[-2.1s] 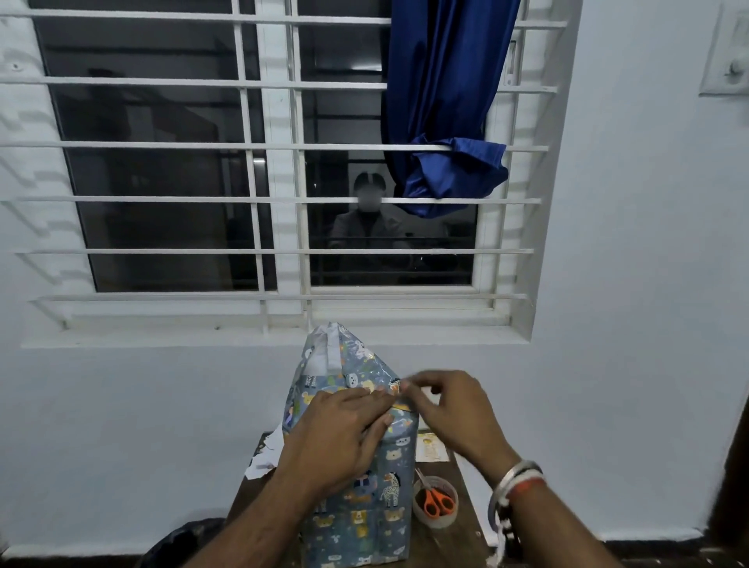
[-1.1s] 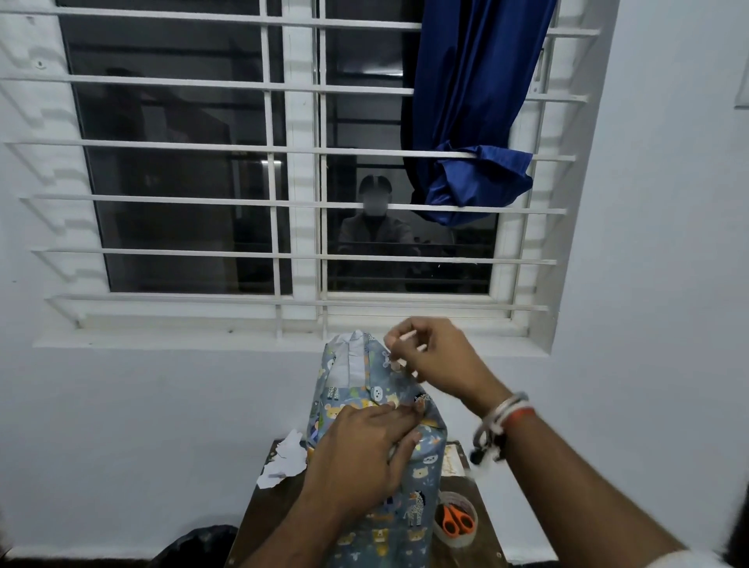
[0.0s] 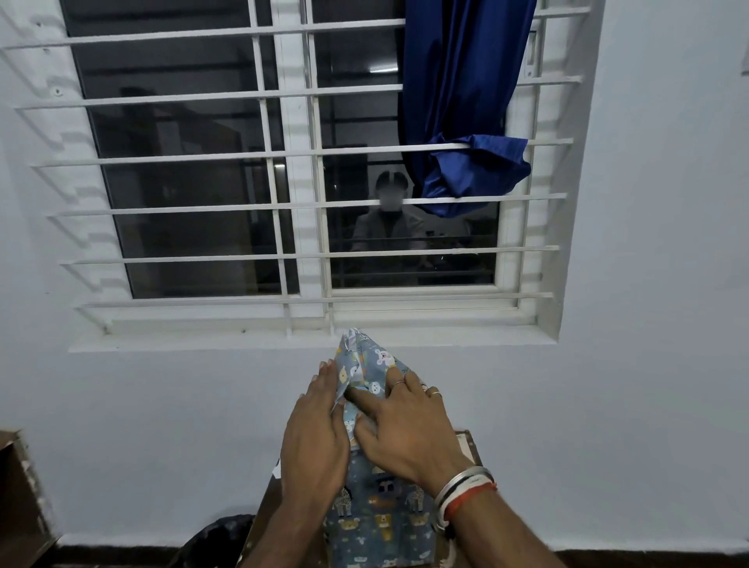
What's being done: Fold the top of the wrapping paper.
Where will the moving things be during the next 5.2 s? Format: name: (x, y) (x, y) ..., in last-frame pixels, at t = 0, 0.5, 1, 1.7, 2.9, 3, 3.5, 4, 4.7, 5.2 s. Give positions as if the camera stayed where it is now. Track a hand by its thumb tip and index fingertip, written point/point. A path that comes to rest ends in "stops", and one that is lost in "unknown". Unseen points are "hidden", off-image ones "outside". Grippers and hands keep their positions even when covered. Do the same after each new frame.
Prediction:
box in blue patterned wrapping paper: (374, 474) (375, 473) (378, 455) (384, 442) (371, 468) (371, 469) (370, 471) (366, 466) (370, 468) (372, 468)
left hand: (334, 398)/(329, 361) (340, 398)/(339, 362) (331, 403)/(337, 361) (331, 407)/(337, 362) (352, 414)/(348, 375) (351, 415)/(348, 378) (355, 424)/(360, 399) (375, 356)/(372, 354) (377, 315)/(368, 304) (386, 328)/(374, 319)
right hand: (364, 412)/(358, 380) (354, 396)/(359, 363) (369, 335)/(361, 307) (356, 338)/(346, 330) (366, 415)/(373, 388) (365, 417)/(368, 387) (366, 416)/(365, 393) (368, 417)/(367, 396) stops

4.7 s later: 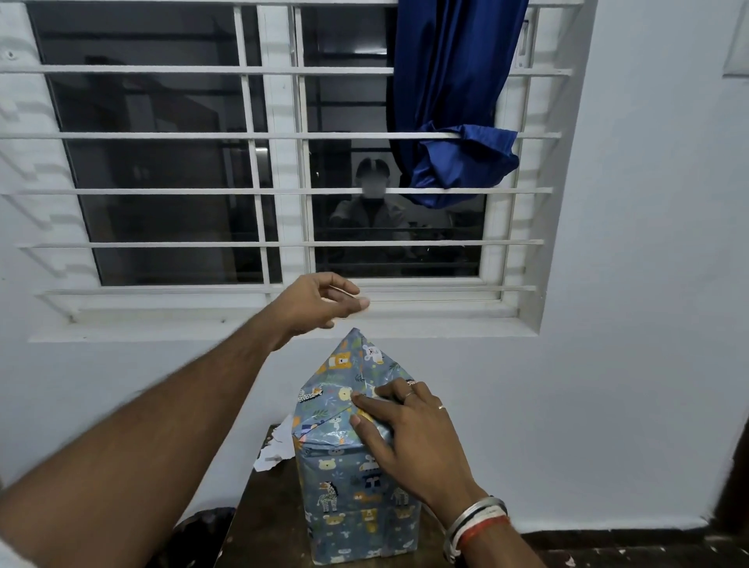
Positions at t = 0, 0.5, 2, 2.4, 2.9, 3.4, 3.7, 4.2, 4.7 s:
left hand: (365, 307)/(356, 296) (374, 321)/(361, 311) (365, 391)/(367, 388) (367, 389)/(368, 386) (362, 388)/(364, 388) (328, 381)/(317, 361) (334, 376)/(333, 386) (354, 354)/(347, 362) (365, 330)/(358, 327)
right hand: (358, 412)/(356, 390) (361, 412)/(357, 390) (365, 349)/(365, 351) (367, 336)/(359, 344) (362, 332)/(357, 323) (346, 399)/(345, 399) stops

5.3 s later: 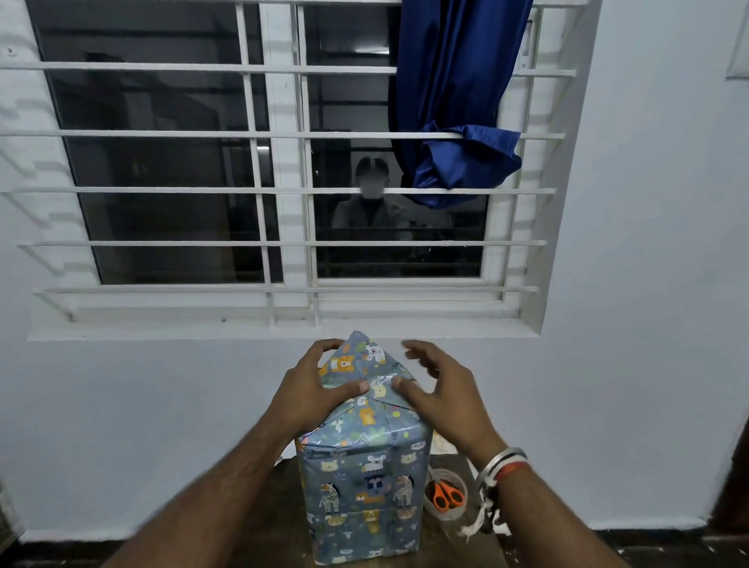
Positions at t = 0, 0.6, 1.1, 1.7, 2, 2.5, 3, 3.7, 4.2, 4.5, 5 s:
left hand: (369, 386)/(346, 345) (367, 387)/(349, 355) (367, 387)/(352, 363) (370, 385)/(357, 370) (369, 385)/(358, 372) (364, 386)/(355, 378) (368, 384)/(360, 373) (369, 387)/(359, 377) (365, 387)/(348, 357) (366, 388)/(347, 361) (361, 386)/(352, 366)
right hand: (394, 382)/(399, 354) (391, 376)/(396, 380) (374, 361)/(380, 367) (369, 350)/(370, 354) (365, 334)/(362, 341) (361, 369)/(360, 326) (367, 385)/(382, 355) (368, 398)/(372, 402) (370, 400)/(373, 406) (376, 386)/(397, 348) (367, 377)/(371, 377)

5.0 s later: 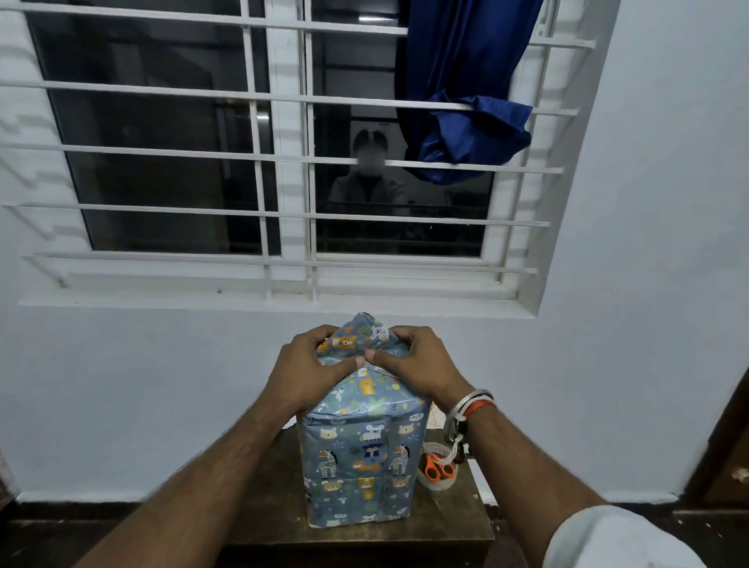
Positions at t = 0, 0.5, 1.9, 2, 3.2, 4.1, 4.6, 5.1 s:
left hand: (360, 359)/(352, 340) (367, 358)/(359, 328) (341, 342)/(358, 336) (338, 347)/(356, 346) (341, 346)/(356, 344) (355, 350)/(351, 326) (348, 368)/(359, 356) (347, 382)/(351, 383)
right hand: (366, 350)/(371, 350) (373, 350)/(380, 352) (394, 346)/(373, 338) (394, 347)/(374, 340) (391, 342)/(372, 338) (370, 347)/(364, 339) (375, 363)/(365, 354) (383, 375)/(366, 367)

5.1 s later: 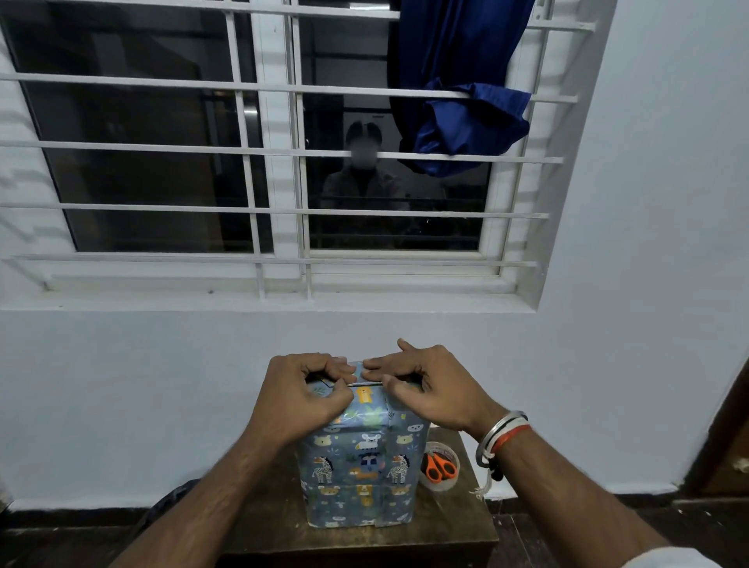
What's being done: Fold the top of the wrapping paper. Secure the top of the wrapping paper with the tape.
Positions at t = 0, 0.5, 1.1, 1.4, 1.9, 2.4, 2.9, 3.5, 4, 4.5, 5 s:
box in blue patterned wrapping paper: (360, 445) (360, 449) (366, 436) (368, 393) (357, 448) (357, 457) (365, 458) (367, 455) (361, 461) stops
orange-handled scissors: (437, 465) (437, 465) (437, 465) (437, 465) (437, 465) (437, 465) (425, 447) (412, 440) (378, 455) stops
roll of clear tape: (438, 467) (438, 467) (438, 467) (438, 467) (438, 467) (438, 467) (431, 458) (391, 428) (353, 427) (363, 442) (359, 442)
left hand: (344, 386)/(348, 387) (340, 385)/(348, 375) (326, 389)/(320, 365) (329, 441)/(293, 425) (352, 488)/(327, 447) (337, 458)/(323, 440) (344, 452)/(324, 423) (398, 468)/(386, 445) (358, 438)/(361, 430) (366, 454)/(364, 429) (364, 448)/(371, 425)
right hand: (381, 378)/(363, 369) (365, 423)/(357, 375) (375, 401)/(376, 344) (438, 398)/(444, 394) (367, 497)/(375, 506) (420, 480)/(426, 528) (421, 468)/(426, 460) (408, 414)/(393, 424) (369, 438)/(374, 420) (384, 431)/(379, 420) (387, 422)/(381, 423)

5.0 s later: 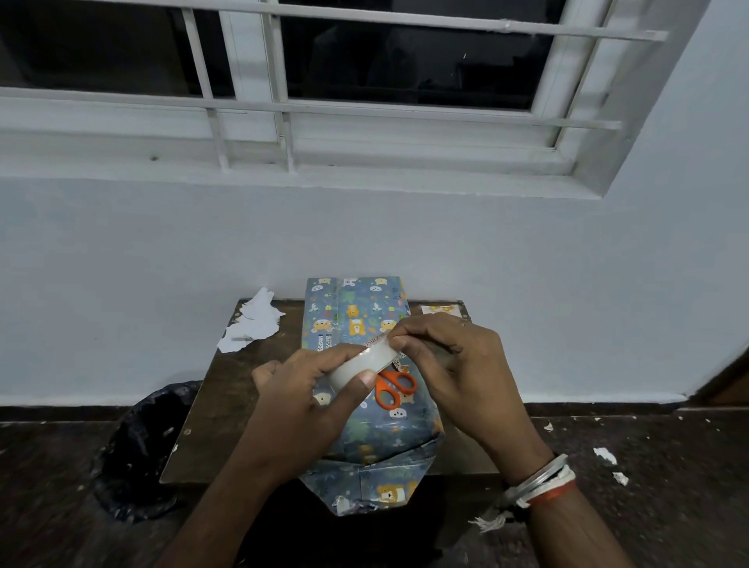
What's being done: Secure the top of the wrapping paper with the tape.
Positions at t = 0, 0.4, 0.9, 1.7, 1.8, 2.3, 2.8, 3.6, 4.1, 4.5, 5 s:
orange-handled scissors: (392, 384) (392, 384) (392, 384) (392, 384) (392, 384) (392, 384) (392, 384) (392, 384) (381, 388) (393, 361) (402, 425)
roll of clear tape: (362, 365) (357, 375) (358, 378) (352, 395) (351, 398) (346, 428) (340, 440) (323, 449) (325, 448) (326, 451) (324, 464)
left hand: (370, 376)/(381, 343) (381, 379)/(381, 376) (371, 373)/(379, 379) (380, 384)/(376, 344) (377, 381)/(380, 353) (367, 393)/(373, 344) (367, 396)/(364, 331) (361, 397)/(353, 330) (353, 390)/(362, 331) (347, 381)/(364, 353) (361, 405)/(370, 363)
right hand: (403, 337)/(395, 338) (406, 340)/(396, 342) (400, 345)/(397, 336) (390, 338)/(381, 340) (388, 341)/(379, 343) (390, 335)/(379, 336) (380, 337)/(372, 342) (394, 354)/(406, 348) (377, 395)/(388, 366) (382, 389)/(397, 369) (399, 437)/(398, 456)

